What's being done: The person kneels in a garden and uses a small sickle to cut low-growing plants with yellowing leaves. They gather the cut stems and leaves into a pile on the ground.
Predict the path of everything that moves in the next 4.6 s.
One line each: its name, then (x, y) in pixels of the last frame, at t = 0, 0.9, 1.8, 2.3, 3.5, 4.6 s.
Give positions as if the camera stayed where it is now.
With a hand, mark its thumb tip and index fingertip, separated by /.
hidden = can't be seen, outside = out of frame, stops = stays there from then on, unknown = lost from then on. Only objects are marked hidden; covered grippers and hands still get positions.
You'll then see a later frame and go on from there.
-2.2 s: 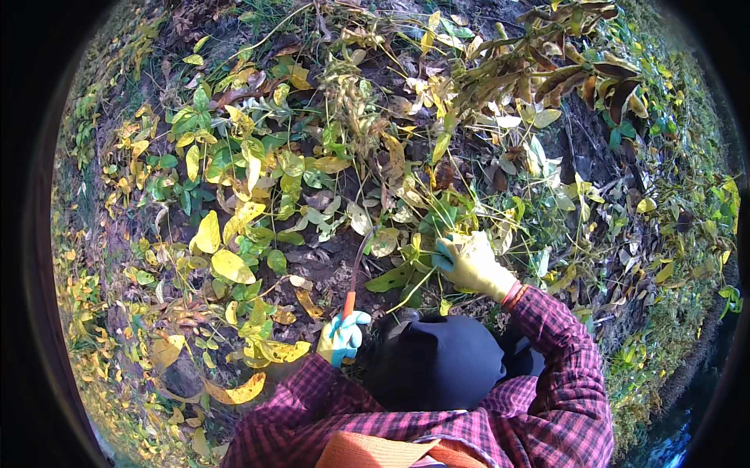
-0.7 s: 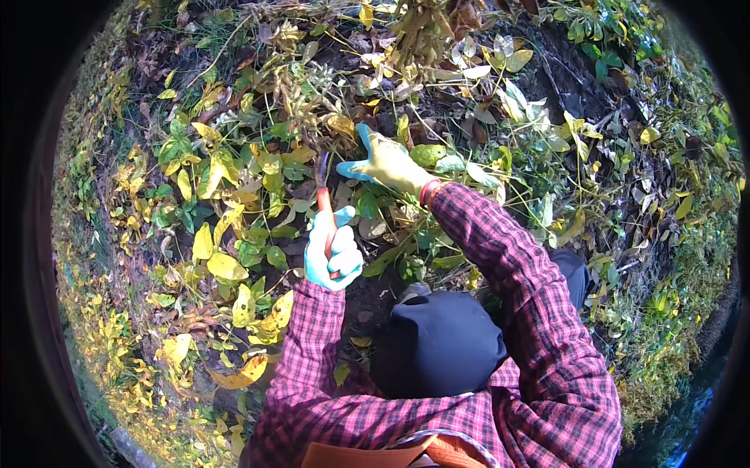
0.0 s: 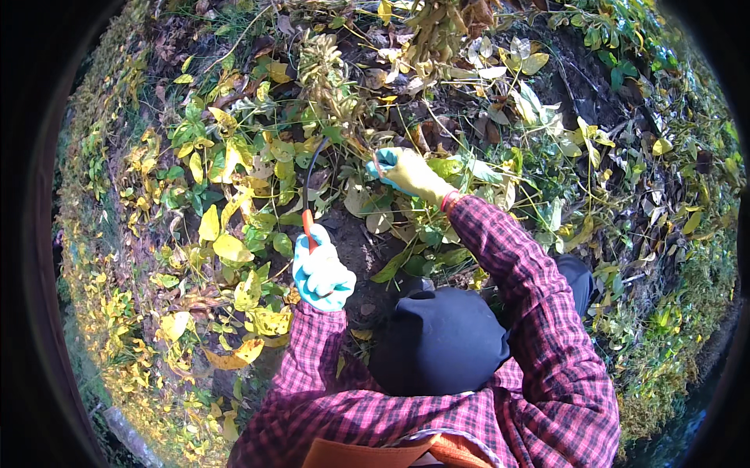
small sickle with orange handle: (307, 212) (336, 144) (329, 174) (329, 176) (302, 214) (348, 210)
left hand: (308, 240)/(323, 231) (338, 168)/(350, 176) (332, 204)/(343, 209) (333, 205)/(343, 208) (314, 249)/(341, 241) (343, 232)/(370, 230)
right hand: (373, 170)/(378, 169) (349, 115)/(358, 120) (353, 150)/(354, 159) (359, 127)/(360, 137) (413, 192)/(415, 184) (401, 182)/(404, 140)

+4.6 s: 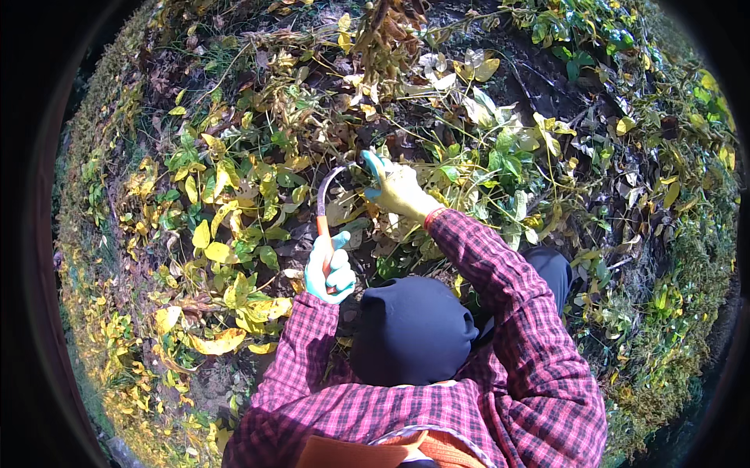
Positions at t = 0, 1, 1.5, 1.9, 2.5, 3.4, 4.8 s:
small sickle with orange handle: (321, 218) (366, 191) (426, 199) (425, 170) (506, 141) (685, 104) (602, 83)
left hand: (318, 238)/(342, 234) (360, 213)/(389, 212) (413, 219)/(429, 224) (432, 201)/(432, 205) unknown
right hand: (370, 192)/(370, 154) (423, 154)/(431, 133) (451, 172)/(463, 146) (463, 208)/(481, 182) (504, 301)/(501, 286) (585, 233)/(588, 220) (672, 106)/(680, 99)

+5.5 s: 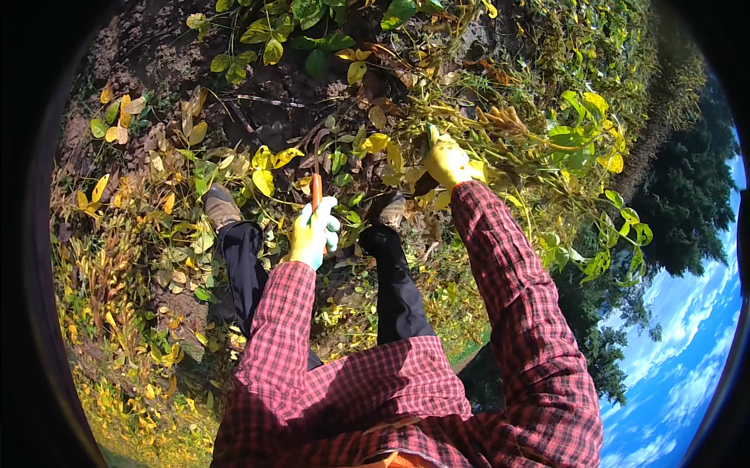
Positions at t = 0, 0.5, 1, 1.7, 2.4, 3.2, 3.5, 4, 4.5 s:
small sickle with orange handle: (316, 175) (316, 171) (297, 173) (336, 198) (352, 212) (378, 202) (395, 210) (395, 216) (383, 224)
left hand: (328, 202)/(335, 204) (323, 200)/(329, 203) (309, 197)/(317, 197) (344, 229)/(349, 227) (363, 246)/(364, 243) (387, 235)/(385, 236) (401, 239)/(399, 241) (401, 244)/(402, 248) (390, 252)/(391, 255)
right hand: (424, 155)/(436, 129) (374, 159)/(368, 149) (378, 150)/(388, 144) (400, 189)/(412, 180) (413, 175)/(402, 176) (434, 236)/(436, 226) (430, 202)/(425, 184) (405, 192)/(406, 173) (399, 192)/(399, 172)

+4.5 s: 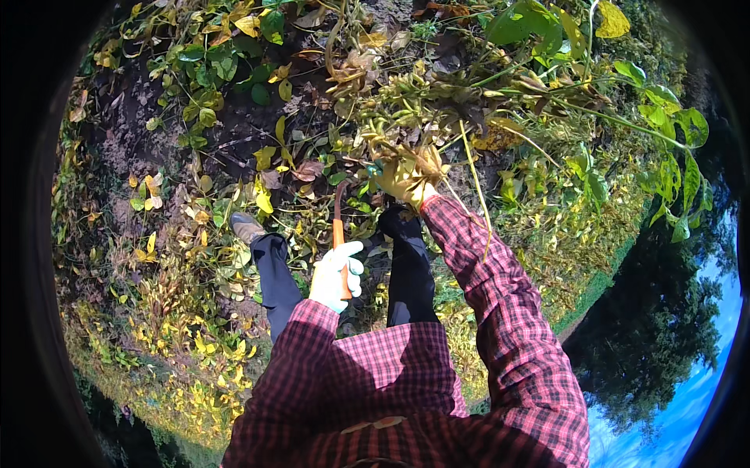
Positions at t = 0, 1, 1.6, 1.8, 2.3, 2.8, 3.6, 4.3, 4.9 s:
small sickle with orange handle: (337, 220) (362, 188) (416, 138) (411, 157) (437, 151) (449, 160) (434, 223) (431, 220) (422, 220)
green leafy sprig: hidden hidden hidden hidden hidden (559, 82) (559, 82) (564, 138) (535, 136)
left hand: (345, 246)/(358, 247) (357, 232)/(364, 225) (421, 178)/(422, 183) (417, 194)/(417, 200) (437, 195)/(445, 196) (453, 195)/(473, 196) (442, 265)/(455, 264) (433, 261)/(447, 258) (426, 276)/(437, 276)
right hand: (368, 179)/(368, 158) (397, 160)/(399, 158) (485, 217)/(495, 197) (489, 142)/(477, 127) (475, 172)/(476, 143) (490, 101)/(488, 88) (549, 61)/(556, 61) (482, 160)/(483, 148) (476, 129)/(485, 125)

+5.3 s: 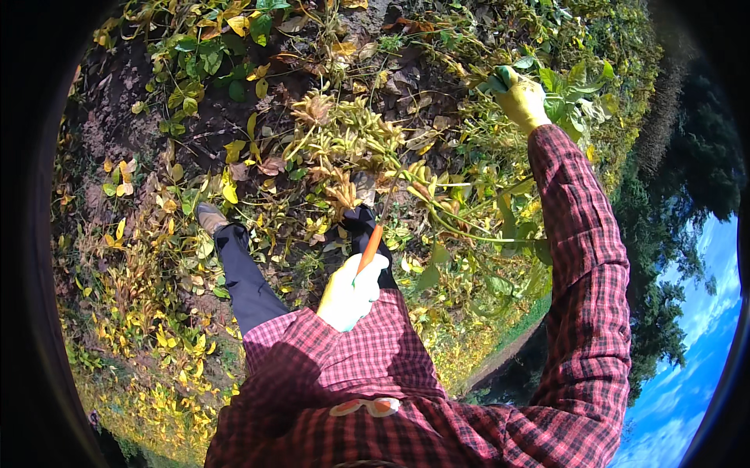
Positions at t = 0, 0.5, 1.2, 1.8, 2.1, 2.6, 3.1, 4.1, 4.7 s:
small sickle with orange handle: (379, 227) (367, 247) (372, 232) (395, 259) (412, 229) (395, 215) (411, 216) (402, 213) (391, 240)
green leafy sprig: (562, 94) (431, 44) stops
left hand: (377, 264)/(383, 266) (363, 279)/(370, 279) (371, 271)/(375, 268) (383, 291)/(386, 299) (399, 269)/(408, 272) (385, 246)/(400, 250) (397, 243)/(418, 250) (397, 244)/(416, 254) (379, 280)/(396, 286)
right hand: (490, 81)/(500, 72) (391, 154)/(392, 154) (442, 167)/(439, 155) (470, 153)/(468, 151) (473, 142)/(484, 119) (431, 237)/(447, 210) (481, 190)/(483, 184) (441, 152)/(435, 146) (485, 161)/(484, 122)

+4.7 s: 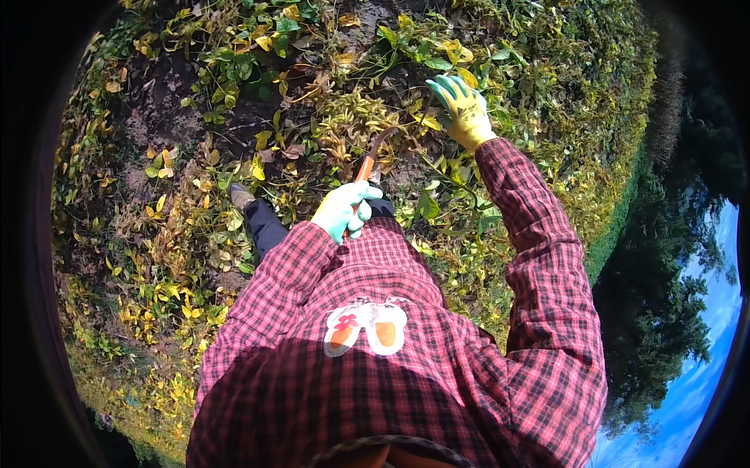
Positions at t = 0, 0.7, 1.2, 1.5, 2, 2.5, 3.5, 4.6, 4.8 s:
small sickle with orange handle: (369, 158) (388, 153) (387, 158) (353, 151) (383, 158) (270, 195) (143, 236) (209, 124) (197, 133)
left hand: (362, 184)/(377, 195) (380, 178)/(389, 194) (380, 189)/(385, 199) (352, 186)/(366, 192) (379, 169)/(400, 175) (272, 220)/(298, 210) (153, 244)/(159, 230) (210, 135)/(215, 136) (200, 145)/(203, 144)
right hand: (442, 115)/(432, 85) (431, 131)/(430, 129) (434, 151)/(430, 135) (409, 154)/(406, 151) (392, 159)/(387, 158) (429, 184)/(442, 160) (291, 83)/(288, 84) (207, 86)/(234, 75) (218, 103)/(230, 101)

